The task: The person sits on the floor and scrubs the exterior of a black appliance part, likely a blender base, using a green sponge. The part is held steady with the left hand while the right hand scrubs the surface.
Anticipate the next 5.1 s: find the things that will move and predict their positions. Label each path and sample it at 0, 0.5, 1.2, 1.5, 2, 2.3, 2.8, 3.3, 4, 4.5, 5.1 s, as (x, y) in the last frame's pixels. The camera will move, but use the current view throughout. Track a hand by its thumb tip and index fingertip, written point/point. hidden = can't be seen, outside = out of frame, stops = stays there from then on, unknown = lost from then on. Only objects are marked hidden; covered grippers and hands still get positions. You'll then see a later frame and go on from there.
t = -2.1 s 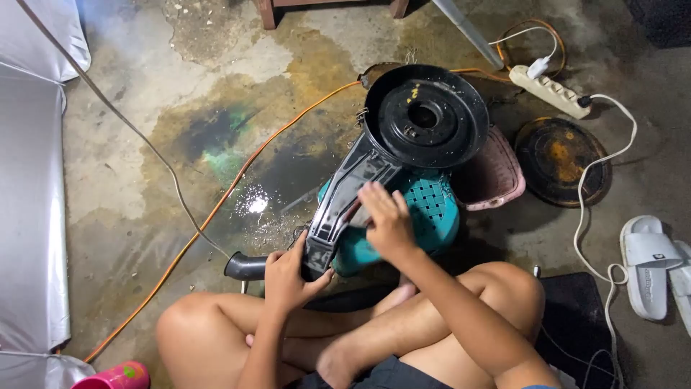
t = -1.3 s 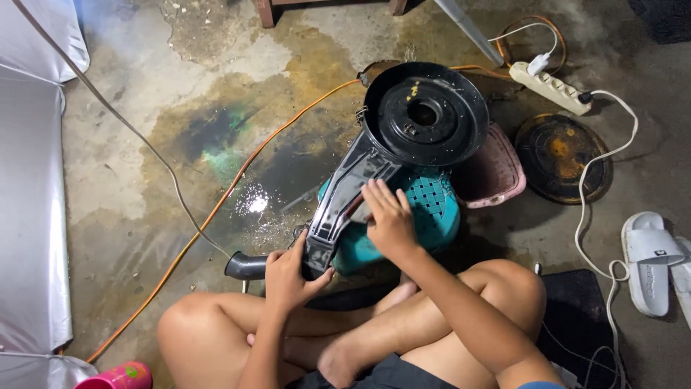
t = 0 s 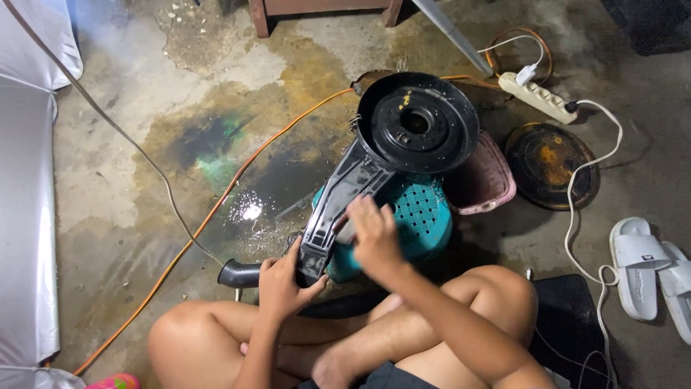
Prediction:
small scrubbing sponge: (345, 229) (332, 257) (341, 244) (357, 214) (337, 249) (347, 226) (333, 257) (347, 232) (337, 254) (358, 220) (338, 256)
right hand: (360, 234)/(346, 207) (346, 259)/(328, 233) (352, 242)/(337, 220) (370, 222)/(362, 191) (351, 251)/(338, 222) (366, 232)/(354, 199) (347, 260)/(334, 232) (362, 232)/(346, 208) (356, 257)/(332, 228) (374, 226)/(360, 196) (355, 258)/(335, 229)

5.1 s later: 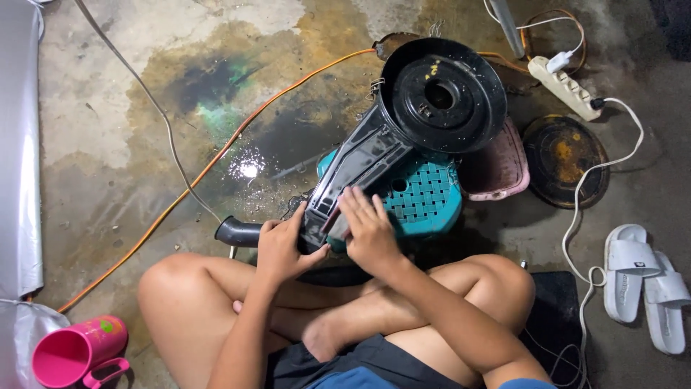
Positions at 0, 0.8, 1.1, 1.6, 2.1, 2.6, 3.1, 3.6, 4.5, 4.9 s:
small scrubbing sponge: (338, 226) (336, 230) (352, 204) (336, 229) (338, 227) (357, 198) (360, 190) (336, 219) (332, 228) (335, 226)
right hand: (354, 229)/(338, 198) (354, 231)/(336, 202) (369, 212)/(357, 179) (354, 232)/(337, 202) (355, 229)/(337, 202) (374, 203)/(363, 174) (374, 200)/(369, 167) (352, 222)/(338, 194) (351, 228)/(334, 201) (353, 230)/(337, 202)

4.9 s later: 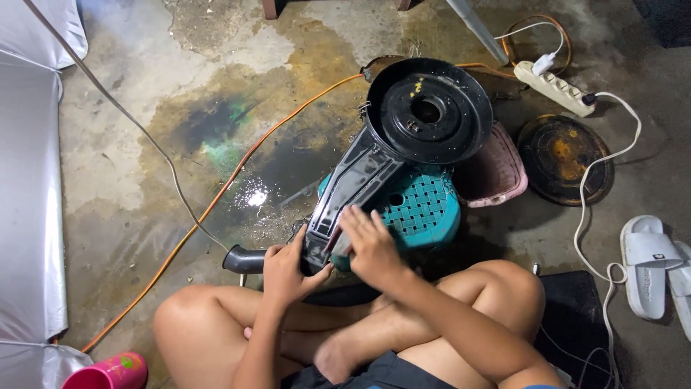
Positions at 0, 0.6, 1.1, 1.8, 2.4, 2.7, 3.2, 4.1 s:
small scrubbing sponge: (340, 243) (356, 216) (337, 247) (353, 219) (344, 237) (337, 247) (347, 233) (363, 208)
right hand: (358, 245)/(339, 219) (374, 222)/(360, 193) (354, 248)/(337, 221) (370, 223)/(356, 196) (362, 236)/(344, 210) (355, 251)/(337, 221) (363, 234)/(347, 208) (379, 217)/(371, 185)

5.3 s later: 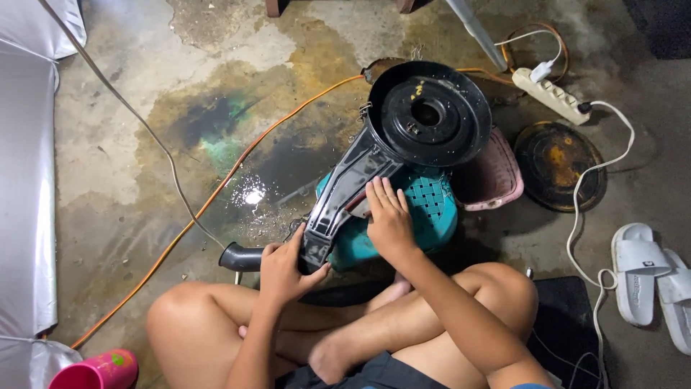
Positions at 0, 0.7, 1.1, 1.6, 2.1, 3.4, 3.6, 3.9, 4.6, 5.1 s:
small scrubbing sponge: (360, 205) (340, 230) (337, 237) (356, 211) (356, 213) (337, 241) (353, 221) (337, 248) (338, 245) (326, 263)
left hand: (329, 268)/(304, 221) (329, 268)/(303, 222) (328, 268)/(302, 223) (330, 270)/(303, 224) (330, 270)/(305, 224) (331, 268)/(305, 223) (332, 270)/(305, 224) (331, 269)/(306, 224) (334, 274)/(307, 229) (327, 283)/(305, 231)
right hand: (375, 214)/(368, 184) (360, 230)/(340, 205) (355, 236)/(336, 211) (377, 218)/(363, 186) (375, 218)/(365, 188) (356, 242)/(340, 214) (373, 222)/(359, 195) (357, 247)/(338, 222) (356, 242)/(339, 217) (348, 262)/(324, 236)

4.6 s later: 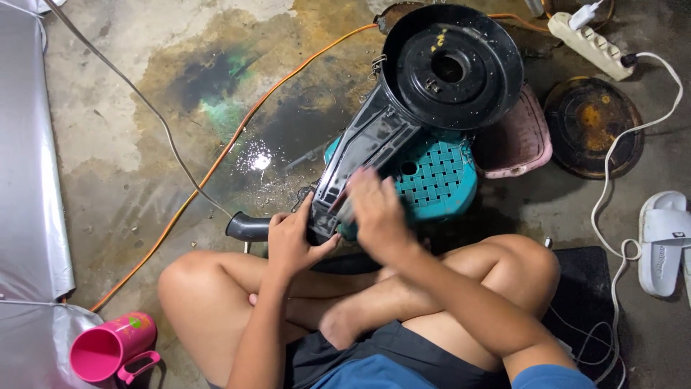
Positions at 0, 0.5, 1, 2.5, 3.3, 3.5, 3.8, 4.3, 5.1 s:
small scrubbing sponge: (345, 209) (333, 227) (356, 196) (343, 216) (348, 210) (378, 171) (363, 186) (365, 178) (354, 188)
right hand: (365, 205)/(347, 179) (356, 226)/(330, 200) (377, 191)/(358, 167) (363, 213)/(343, 186) (367, 215)/(347, 188) (394, 181)/(383, 152) (380, 187)/(365, 165) (382, 177)/(369, 159) (369, 179)/(358, 162)

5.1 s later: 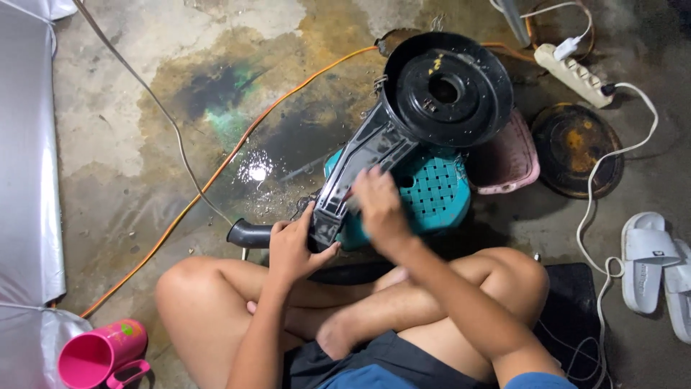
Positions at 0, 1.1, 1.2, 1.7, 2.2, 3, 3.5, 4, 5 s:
small scrubbing sponge: (352, 201) (368, 183) (343, 215) (344, 217) (372, 184) (374, 181) (364, 195) (342, 230) (360, 204)
right hand: (366, 192)/(356, 177) (382, 185)/(372, 164) (357, 209)/(343, 195) (357, 212)/(343, 198) (386, 188)/(375, 168) (384, 189)/(378, 165) (376, 203)/(365, 177) (353, 234)/(336, 210) (374, 210)/(359, 187)

